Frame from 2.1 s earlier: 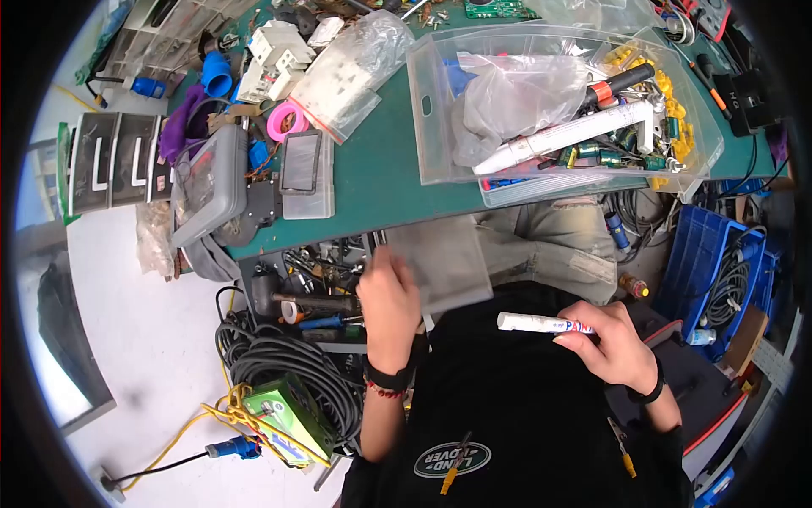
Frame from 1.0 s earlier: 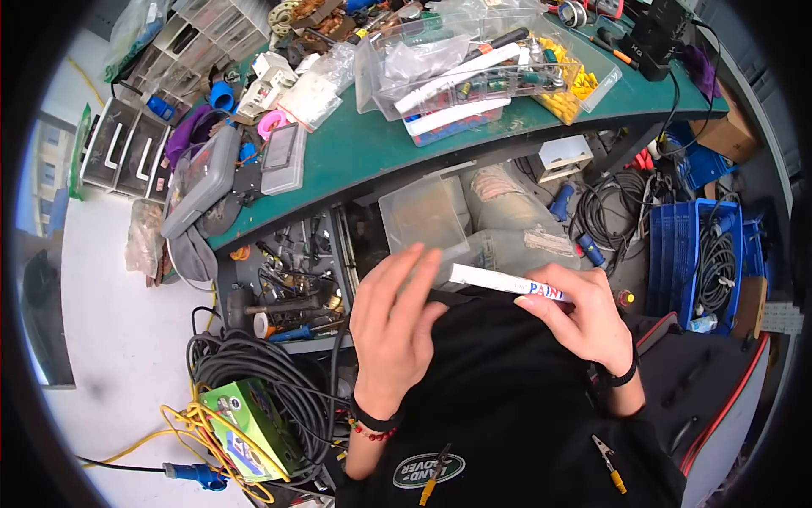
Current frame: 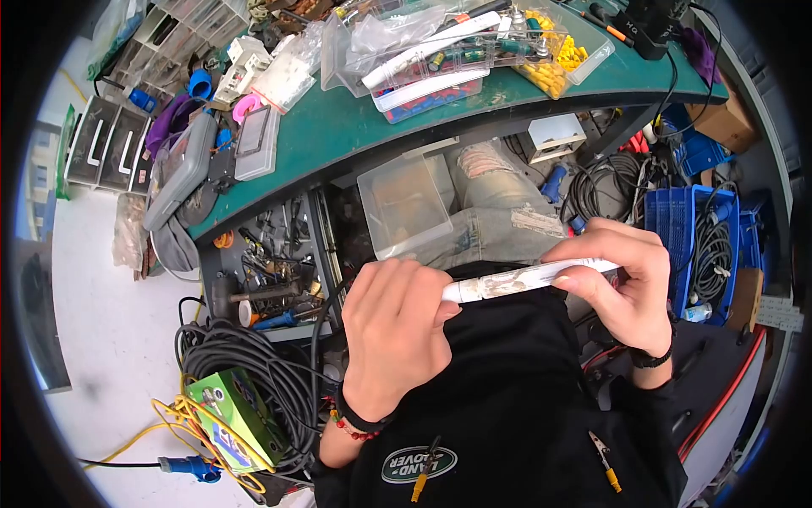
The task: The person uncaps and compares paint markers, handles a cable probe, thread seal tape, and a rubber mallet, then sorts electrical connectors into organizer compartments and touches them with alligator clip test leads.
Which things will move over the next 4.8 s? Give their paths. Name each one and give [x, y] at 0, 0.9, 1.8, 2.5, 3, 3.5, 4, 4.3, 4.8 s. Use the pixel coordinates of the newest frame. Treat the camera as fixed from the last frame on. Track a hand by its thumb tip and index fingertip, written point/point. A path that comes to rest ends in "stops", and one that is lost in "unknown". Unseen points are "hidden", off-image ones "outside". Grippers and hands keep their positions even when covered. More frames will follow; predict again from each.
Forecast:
white paint marker: [538, 276] [573, 264] [619, 252] [633, 248] [616, 261] [571, 274] [545, 296] [544, 291] [540, 285]
white marker cap: [452, 292] [481, 298] [498, 302] [494, 297] [502, 302] [481, 296] [472, 303] [471, 293] [459, 286]
left hand: [449, 294]/[435, 290] [485, 303]/[461, 298] [491, 306]/[476, 321] [483, 303]/[471, 314] [495, 307]/[478, 313] [484, 306]/[458, 302] [482, 308]/[451, 282] [450, 299]/[445, 273] [443, 288]/[442, 264]
right hand: [553, 280]/[558, 263] [592, 260]/[613, 225] [652, 250]/[662, 215] [673, 233]/[673, 209] [647, 254]/[659, 222] [588, 284]/[606, 254] [559, 314]/[575, 283] [554, 313]/[567, 277] [535, 305]/[544, 273]

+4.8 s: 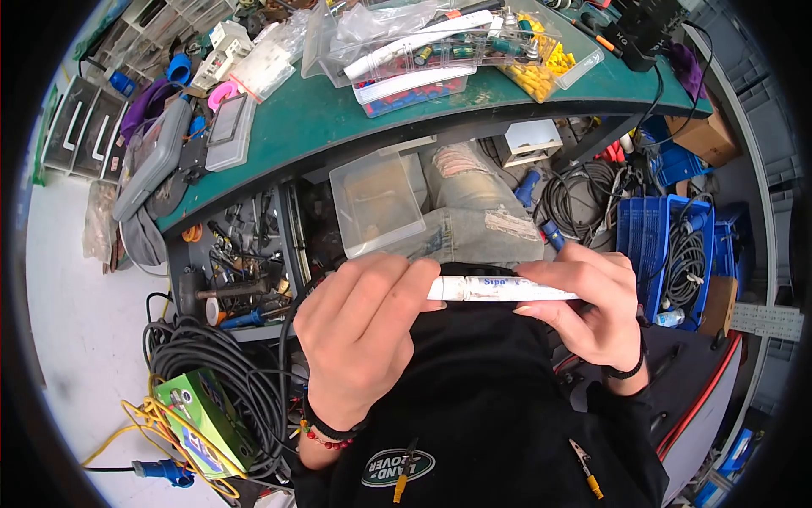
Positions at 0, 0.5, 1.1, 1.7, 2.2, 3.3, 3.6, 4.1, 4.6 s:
white paint marker: [523, 290] [520, 292] [503, 296] [501, 297] [504, 300] [488, 307] [487, 325] [509, 331] [493, 316]
white marker cap: [438, 288] [440, 290] [451, 295] [451, 295] [473, 301] [472, 309] [475, 311] [480, 317] [466, 312]
left hand: [420, 290]/[421, 266] [423, 290]/[421, 274] [432, 293]/[438, 270] [440, 298]/[440, 274] [458, 308]/[466, 283] [458, 310]/[456, 294] [491, 324]/[472, 299] [506, 335]/[502, 290] [478, 313]/[481, 285]
right hand: [517, 309]/[527, 276] [515, 300]/[518, 275] [499, 309]/[506, 281] [494, 308]/[501, 276] [495, 314]/[493, 298] [483, 322]/[508, 305] [503, 326]/[514, 350] [488, 368]/[525, 341] [506, 308]/[491, 339]

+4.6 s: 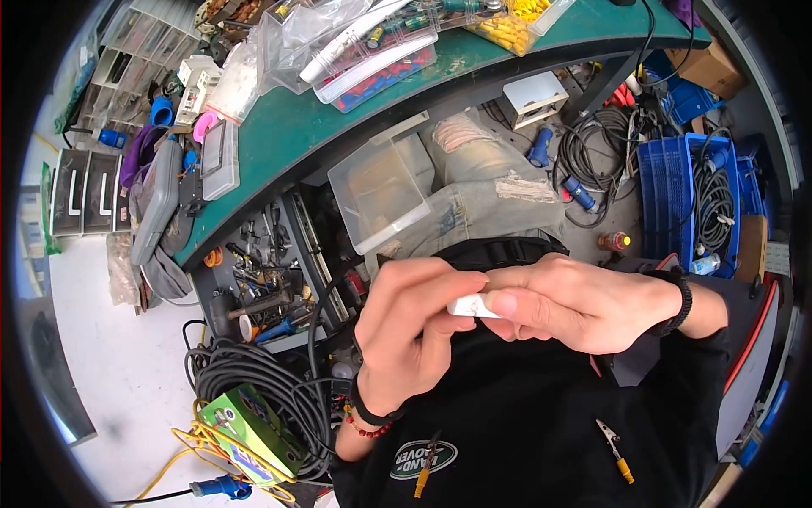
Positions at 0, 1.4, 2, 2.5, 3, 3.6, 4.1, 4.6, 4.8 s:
white paint marker: [492, 306] [474, 359] [474, 312] [503, 273] [495, 303] [493, 275] [513, 291] [484, 305] [482, 297]
white marker cap: [462, 306] [425, 372] [461, 314] [426, 288] [434, 312] [427, 290] [449, 304] [466, 310] [464, 299]
left hand: [477, 304]/[474, 274] [438, 334]/[441, 343] [450, 301]/[447, 290] [427, 286]/[408, 276] [453, 320]/[416, 285] [425, 293]/[416, 284] [457, 295]/[431, 280] [482, 321]/[443, 288] [475, 298]/[439, 281]
right hand: [501, 300]/[497, 329] [487, 359]/[516, 378] [489, 321]/[502, 321] [512, 299]/[510, 282] [512, 311]/[522, 328] [509, 291]/[498, 253] [505, 287]/[520, 283] [490, 322]/[493, 322] [485, 317]/[503, 300]

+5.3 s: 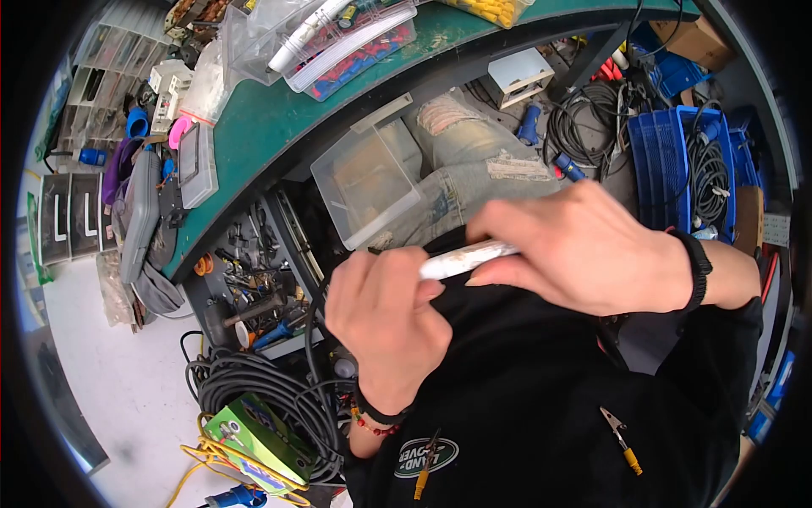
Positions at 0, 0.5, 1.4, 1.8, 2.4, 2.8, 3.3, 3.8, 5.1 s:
white paint marker: [490, 251] [505, 225] [514, 231] [534, 254] [545, 248] [543, 255] [576, 241] [610, 255] [624, 240]
white marker cap: [431, 269] [402, 281] [400, 295] [411, 298] [423, 302] [426, 300] [412, 310] [403, 335] [412, 321]
left hand: [422, 277]/[423, 268] [396, 279]/[391, 274] [396, 306]/[389, 280] [403, 318]/[410, 283] [416, 322]/[412, 283] [414, 302]/[418, 289] [386, 332]/[408, 294] [370, 340]/[437, 314] [399, 345]/[434, 321]
right hand: [487, 286]/[514, 247] [539, 235]/[535, 192] [561, 193]/[562, 202] [593, 262]/[603, 207] [585, 263]/[591, 221] [572, 269]/[594, 220] [667, 229]/[610, 183] [721, 221]/[658, 178] [738, 219]/[676, 180]

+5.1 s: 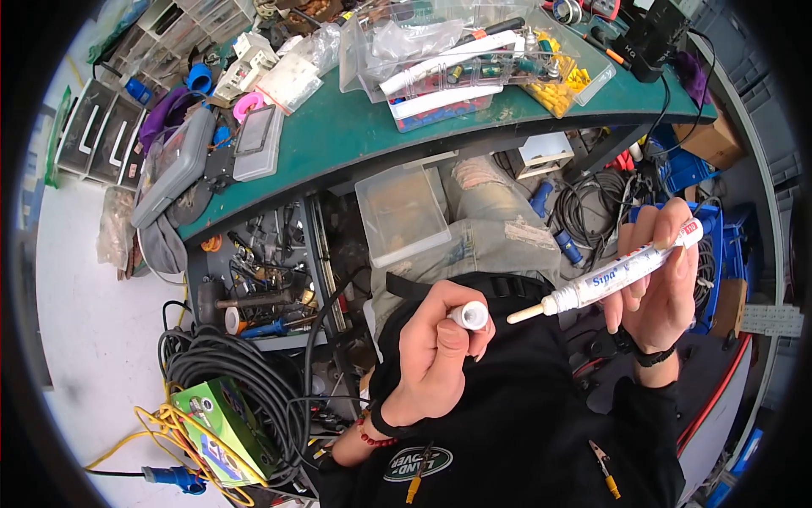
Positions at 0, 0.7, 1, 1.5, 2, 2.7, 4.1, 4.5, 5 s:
white paint marker: [622, 273] [671, 157] [641, 91] outside outside outside outside outside outside
white marker cap: [468, 316] [474, 224] [439, 185] [411, 100] [414, 88] [422, 85] hidden [446, 104] [446, 107]
left hand: [466, 327]/[476, 324] [462, 234]/[461, 228] [437, 180]/[436, 176] [400, 91]/[398, 107] [403, 75]/[402, 100] [404, 73]/[405, 98] [406, 90]/[403, 103] [434, 100]/[425, 103] [432, 102]/[422, 105]
right hand: [690, 260]/[656, 242] [736, 144]/[696, 126] [696, 80]/[662, 72] outside outside outside outside outside outside

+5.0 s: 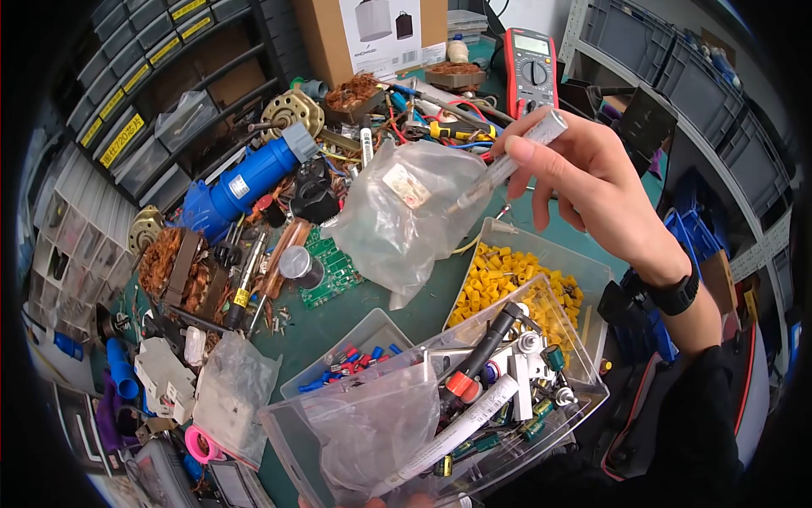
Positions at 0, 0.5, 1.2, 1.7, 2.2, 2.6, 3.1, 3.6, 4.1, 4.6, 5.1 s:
white paint marker: [507, 164] [506, 182] [506, 175] [507, 169] [510, 162] [513, 172] [508, 187] [503, 193] [498, 195] [514, 167] [509, 170]
white marker cap: [457, 504] hidden hidden hidden hidden hidden hidden [454, 502] outside [402, 456] hidden
left hand: outside/[424, 498] outside/[415, 500] outside/[423, 495] outside/[423, 493] outside/[422, 492] outside/[422, 495] outside/[422, 496] outside/[416, 499] outside [375, 451]/[395, 409] [414, 185]/[425, 218]
right hand: [519, 148]/[507, 159] [506, 177]/[498, 188] [510, 165]/[506, 172] [515, 151]/[507, 167] [523, 139]/[517, 158] [533, 144]/[524, 162] [542, 160]/[523, 172] [539, 165]/[525, 175] [532, 165]/[521, 174] [537, 148]/[525, 159] [533, 147]/[520, 160]

